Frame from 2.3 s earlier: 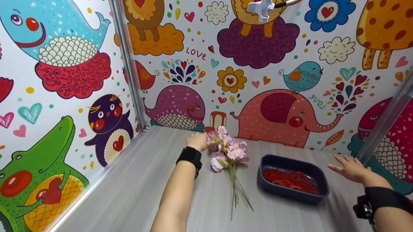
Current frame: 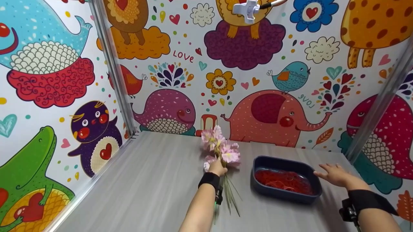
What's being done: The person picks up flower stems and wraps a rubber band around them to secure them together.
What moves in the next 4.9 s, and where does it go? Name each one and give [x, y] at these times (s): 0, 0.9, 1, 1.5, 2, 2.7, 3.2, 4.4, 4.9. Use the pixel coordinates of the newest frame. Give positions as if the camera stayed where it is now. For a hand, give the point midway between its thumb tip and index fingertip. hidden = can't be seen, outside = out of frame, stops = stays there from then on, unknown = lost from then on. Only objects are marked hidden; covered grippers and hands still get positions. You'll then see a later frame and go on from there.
bunch of pink artificial flowers: [221, 158] [230, 129] [233, 128] [237, 128] [237, 129] [239, 127] [240, 125] [238, 128] [225, 129]
left hand: [223, 169] [235, 148] [238, 148] [244, 147] [245, 148] [246, 148] [248, 144] [248, 149] [235, 147]
right hand: [315, 171] [285, 150] [275, 151] [247, 159] [242, 162] [247, 161] [248, 161] [246, 163] [279, 163]

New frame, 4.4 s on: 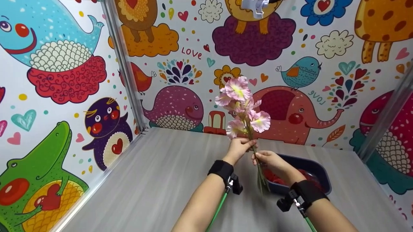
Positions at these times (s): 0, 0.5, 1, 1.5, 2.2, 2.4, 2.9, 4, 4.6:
bunch of pink artificial flowers: [245, 124] [233, 125] [234, 125] [233, 125] [234, 126] [234, 125] [234, 126] [238, 128] [243, 130]
red rubber band: hidden hidden hidden hidden hidden hidden [289, 156] [256, 169] [256, 158]
left hand: [255, 145] [243, 144] [245, 146] [244, 146] [244, 147] [244, 147] [244, 146] [248, 148] [251, 151]
right hand: [253, 159] [287, 160] [295, 178] [290, 181] [291, 177] [295, 174] [288, 159] [260, 170] [256, 158]

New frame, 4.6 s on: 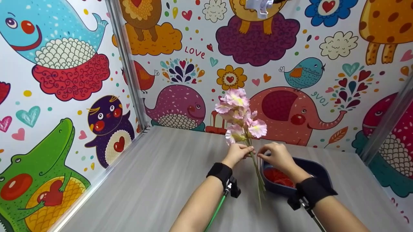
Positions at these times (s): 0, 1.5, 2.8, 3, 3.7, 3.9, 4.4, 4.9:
bunch of pink artificial flowers: [245, 130] [245, 129] [234, 123] [234, 123] [242, 127] [246, 131] [242, 128] [231, 128]
red rubber band: [258, 159] [274, 150] [251, 154] [254, 150] [266, 146] [273, 149] [271, 149] [252, 153]
left hand: [253, 151] [258, 148] [252, 136] [250, 138] [254, 147] [257, 151] [257, 144] [251, 138]
right hand: [257, 158] [291, 146] [251, 168] [256, 161] [289, 138] [296, 139] [287, 150] [252, 170]

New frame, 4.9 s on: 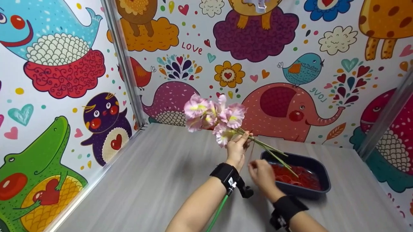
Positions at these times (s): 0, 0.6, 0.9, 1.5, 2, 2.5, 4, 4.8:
bunch of pink artificial flowers: [229, 125] [228, 123] [230, 121] [243, 126] [233, 126] [231, 123] [227, 122] [231, 123]
red rubber band: [250, 150] [247, 144] [256, 140] [271, 147] [254, 145] [247, 151] [252, 158] [254, 161]
left hand: [249, 135] [244, 137] [246, 139] [257, 145] [251, 138] [250, 137] [240, 137] [243, 139]
right hand: [250, 167] [251, 156] [275, 137] [286, 141] [256, 156] [240, 165] [267, 171] [264, 170]

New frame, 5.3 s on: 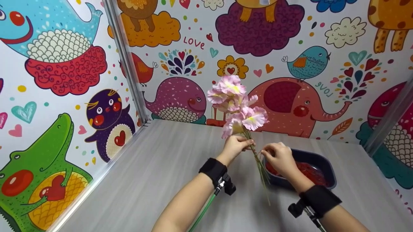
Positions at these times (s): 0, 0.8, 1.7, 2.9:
bunch of pink artificial flowers: [243, 122] [249, 126] [238, 125] [240, 154]
red rubber band: [257, 153] [257, 153] [243, 153] [243, 175]
left hand: [253, 144] [257, 149] [244, 147] [244, 170]
right hand: [261, 154] [260, 155] [281, 136] [316, 147]

